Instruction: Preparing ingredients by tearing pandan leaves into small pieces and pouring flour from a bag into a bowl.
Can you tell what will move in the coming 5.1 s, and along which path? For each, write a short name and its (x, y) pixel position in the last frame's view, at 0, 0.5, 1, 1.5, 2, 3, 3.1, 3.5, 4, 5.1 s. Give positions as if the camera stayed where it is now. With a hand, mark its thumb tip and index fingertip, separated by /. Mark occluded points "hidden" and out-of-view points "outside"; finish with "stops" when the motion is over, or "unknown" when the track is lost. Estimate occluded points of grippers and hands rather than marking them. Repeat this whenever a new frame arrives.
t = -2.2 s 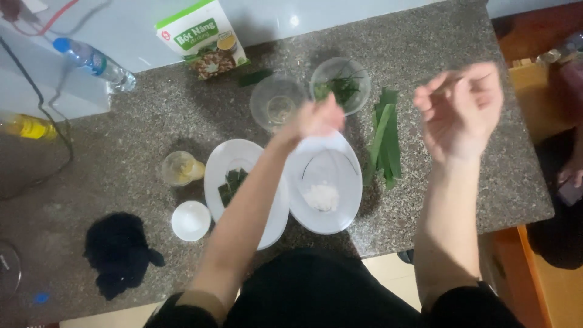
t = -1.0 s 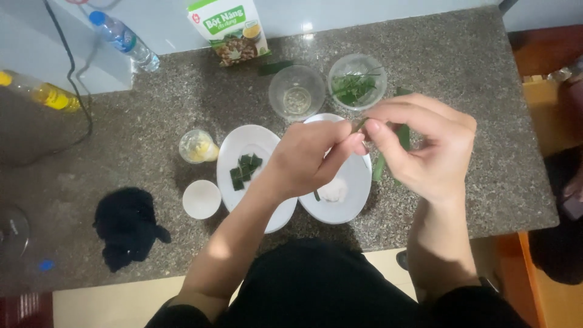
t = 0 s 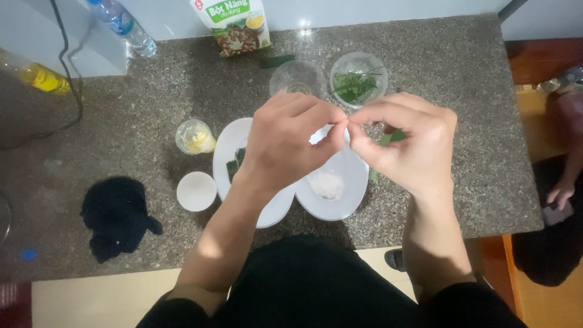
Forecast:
long green pandan leaf strip: (347, 128) (346, 135) (328, 90) (326, 78) (337, 85) (367, 106) (366, 106) (360, 106) (348, 116) (294, 106)
left hand: (338, 118)/(337, 129) (336, 120)/(337, 129) (248, 65)/(255, 69) (147, 71)/(159, 59) (187, 55)/(189, 53) (357, 114)/(359, 101) (356, 117)/(359, 104) (350, 116)/(351, 107) (344, 110)/(343, 107) (258, 81)/(265, 81)
right hand: (351, 116)/(350, 123) (352, 120)/(352, 129) (459, 107)/(462, 118) (541, 95)/(542, 91) (470, 80)/(477, 91) (377, 102)/(374, 100) (375, 103)/(374, 99) (368, 99)/(364, 105) (353, 106)/(347, 110) (423, 101)/(413, 106)

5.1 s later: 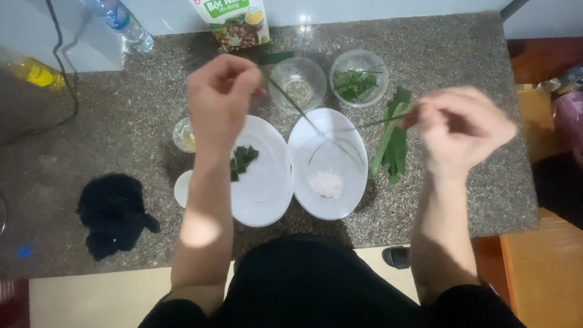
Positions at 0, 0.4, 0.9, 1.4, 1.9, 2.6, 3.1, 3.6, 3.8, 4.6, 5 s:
long green pandan leaf strip: (293, 104) (275, 92) (284, 56) (300, 42) (337, 77) (290, 94) (323, 125) (323, 128) (324, 131) (328, 130) (322, 128)
thin green pandan leaf strip: (378, 122) (359, 128) (378, 63) (356, 74) hidden hidden hidden hidden hidden hidden hidden
left hand: (257, 78)/(264, 78) (246, 69)/(250, 77) (236, 63)/(229, 67) (282, 59)/(285, 44) (298, 90)/(303, 80) (312, 101)/(323, 110) (335, 124)/(321, 156) (340, 133)/(323, 172) (336, 140)/(322, 175) (322, 120)/(321, 129) (317, 119)/(285, 131)
right hand: (425, 101)/(415, 106) (428, 89)/(420, 93) (411, 53)/(405, 45) (359, 71)/(367, 67) (353, 75)/(352, 105) (310, 135)/(315, 154) (330, 114)/(321, 110) (325, 116)/(317, 122) (331, 116)/(324, 126) (335, 119)/(329, 125) (326, 116)/(324, 116)

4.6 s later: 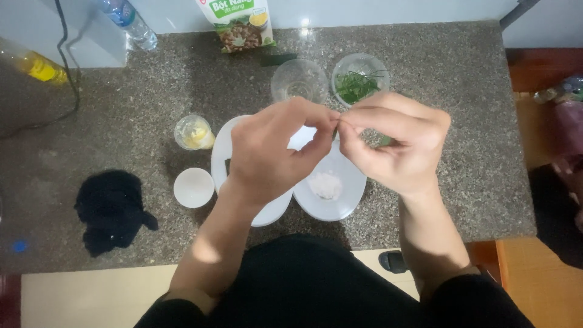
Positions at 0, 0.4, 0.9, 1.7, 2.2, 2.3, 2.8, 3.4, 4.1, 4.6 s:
long green pandan leaf strip: (335, 129) (329, 128) (317, 95) (350, 78) (359, 73) (361, 74) hidden hidden hidden hidden
left hand: (330, 119)/(329, 128) (324, 118)/(293, 129) (270, 89)/(245, 95) (292, 60)/(286, 63) (341, 79)/(351, 64) (341, 72)/(349, 62) (301, 102)/(304, 97) (253, 201)/(248, 185) (238, 216)/(240, 205) (220, 209)/(221, 198)
right hand: (342, 119)/(336, 124) (333, 116)/(331, 116) (448, 80)/(434, 95) (457, 53)/(455, 54) (382, 73)/(382, 68) (379, 77)/(386, 67) (363, 88)/(371, 82) (280, 169)/(284, 157) (271, 208)/(266, 190) (262, 214)/(258, 196)

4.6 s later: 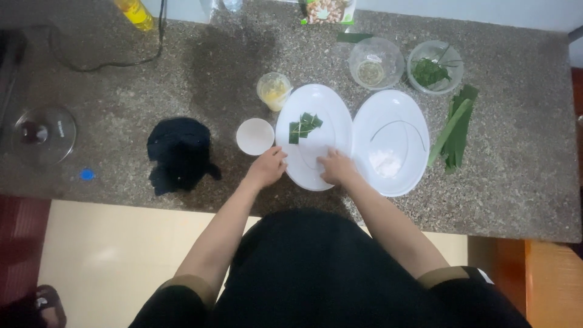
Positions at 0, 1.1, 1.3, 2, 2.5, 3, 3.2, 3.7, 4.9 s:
left hand: (286, 163)/(286, 155) (243, 151)/(251, 159) (245, 146)/(252, 154) (230, 176)/(230, 178) (148, 198)/(142, 193) (54, 156)/(50, 147) (28, 151)/(26, 141) outside outside
right hand: (323, 176)/(318, 160) (291, 179)/(291, 162) (295, 186)/(293, 164) (246, 192)/(246, 182) (191, 187)/(196, 185) (143, 173)/(140, 167) (135, 171)/(133, 161) (115, 156)/(115, 144) (124, 157)/(124, 146)

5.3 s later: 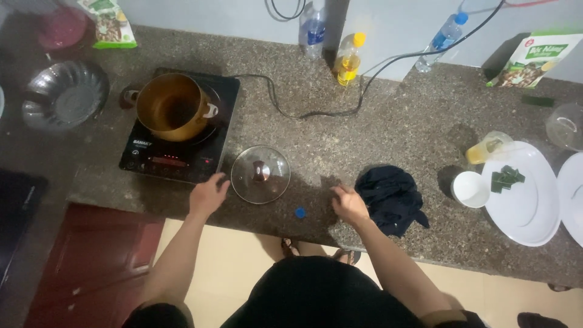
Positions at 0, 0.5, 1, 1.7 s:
left hand: (228, 183)/(222, 176) (176, 149)/(178, 149) (102, 102)/(109, 111) (110, 94)/(113, 102)
right hand: (334, 199)/(333, 189) (326, 183)/(331, 175) (267, 141)/(269, 150) (224, 117)/(229, 114)

